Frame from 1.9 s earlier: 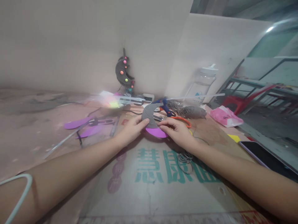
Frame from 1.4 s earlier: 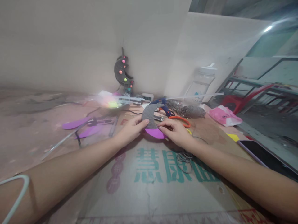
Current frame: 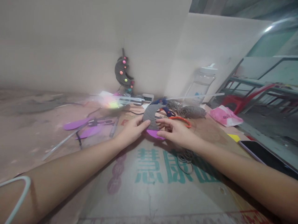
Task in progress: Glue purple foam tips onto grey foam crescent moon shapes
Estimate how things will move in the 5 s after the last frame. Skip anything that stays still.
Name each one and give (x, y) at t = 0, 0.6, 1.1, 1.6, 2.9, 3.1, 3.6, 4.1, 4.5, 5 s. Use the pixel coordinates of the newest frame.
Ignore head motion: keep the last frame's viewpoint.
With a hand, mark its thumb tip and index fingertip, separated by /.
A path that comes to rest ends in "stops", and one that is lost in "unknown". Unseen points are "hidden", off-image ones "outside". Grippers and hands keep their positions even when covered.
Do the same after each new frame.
left hand: (152, 122)/(154, 123) (147, 115)/(147, 110) (153, 130)/(156, 118) (151, 124)/(154, 119) (156, 129)/(155, 116) (154, 123)/(154, 118) (155, 125)/(155, 127) (149, 121)/(148, 121) (152, 123)/(151, 117) (151, 124)/(153, 125)
right hand: (156, 134)/(153, 123) (158, 129)/(159, 133) (159, 126)/(160, 133) (159, 127)/(155, 129) (156, 131)/(154, 135) (155, 131)/(153, 135) (158, 128)/(156, 132) (159, 125)/(158, 128) (158, 127)/(157, 130) (157, 130)/(156, 133)

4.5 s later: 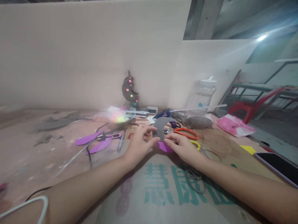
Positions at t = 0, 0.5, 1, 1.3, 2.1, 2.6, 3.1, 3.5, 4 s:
grey and purple foam crescent: (160, 131) (158, 133) (161, 128) (161, 128) (160, 129) (156, 132) stops
left hand: (158, 137)/(156, 130) (156, 137)/(158, 138) (139, 124)/(140, 132) (148, 127)/(148, 134) (150, 132)/(153, 130) (161, 140)/(161, 139) (160, 138)/(157, 140) stops
right hand: (163, 140)/(163, 143) (163, 143)/(162, 146) (166, 136)/(166, 139) (166, 136)/(167, 138) (165, 137)/(165, 139) (164, 140)/(162, 144) (165, 139)/(165, 142) (165, 139)/(165, 142) (167, 137)/(162, 137)

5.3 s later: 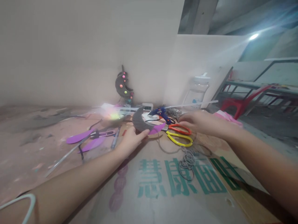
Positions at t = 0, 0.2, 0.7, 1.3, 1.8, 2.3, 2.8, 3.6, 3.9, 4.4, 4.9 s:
grey and purple foam crescent: (141, 124) (141, 124) (141, 123) (137, 122) (135, 122) (135, 121) (136, 121) (136, 122) (136, 122) (136, 122) (140, 123)
blue hot glue gun: (161, 113) (161, 113) (161, 111) (174, 117) (171, 127) (170, 127) (169, 128) (169, 128) (169, 127) (169, 126) (173, 110)

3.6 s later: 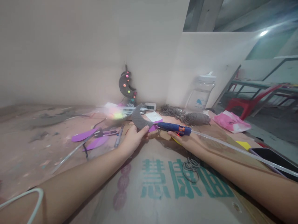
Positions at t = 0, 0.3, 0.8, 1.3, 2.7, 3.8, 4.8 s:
blue hot glue gun: (173, 128) (173, 127) (173, 126) (177, 109) (172, 117) (165, 111) (167, 113)
right hand: (168, 130)/(167, 129) (168, 130)/(168, 130) (168, 129)/(167, 129) (175, 111)/(175, 123) (170, 121)/(176, 131) (164, 116)/(167, 118) (166, 129)/(169, 135)

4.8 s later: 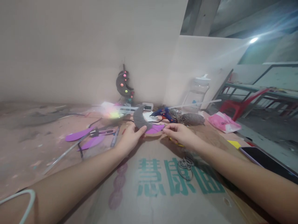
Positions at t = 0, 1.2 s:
grey and purple foam crescent: (141, 121) (148, 129)
left hand: (148, 127)/(145, 129) (155, 135)/(154, 136)
right hand: (162, 129)/(165, 134) (167, 126)/(163, 124)

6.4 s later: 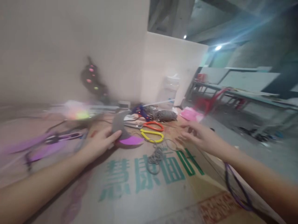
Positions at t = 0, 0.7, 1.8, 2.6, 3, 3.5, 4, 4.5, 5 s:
grey and purple foam crescent: (119, 129) (115, 123) (112, 125) (115, 128) (114, 130) (118, 129) (119, 129) (119, 129) (117, 127)
loose grey yarn strand: (156, 158) (154, 160) (152, 163) (154, 163) stops
left hand: (123, 133)/(122, 137) (117, 124)/(122, 123) (118, 124)/(117, 123) (119, 128)/(120, 123) (117, 129)/(121, 125) (118, 126)/(119, 137) (119, 127)/(118, 138) (119, 127)/(117, 138) (116, 124)/(114, 135)
right hand: (183, 134)/(180, 128) (131, 127)/(129, 126) (129, 131)/(127, 129) (126, 135)/(128, 138) (125, 138)/(127, 139) (126, 137)/(128, 138) (129, 132)/(130, 133) (130, 130)/(130, 133) (129, 128)/(125, 125)

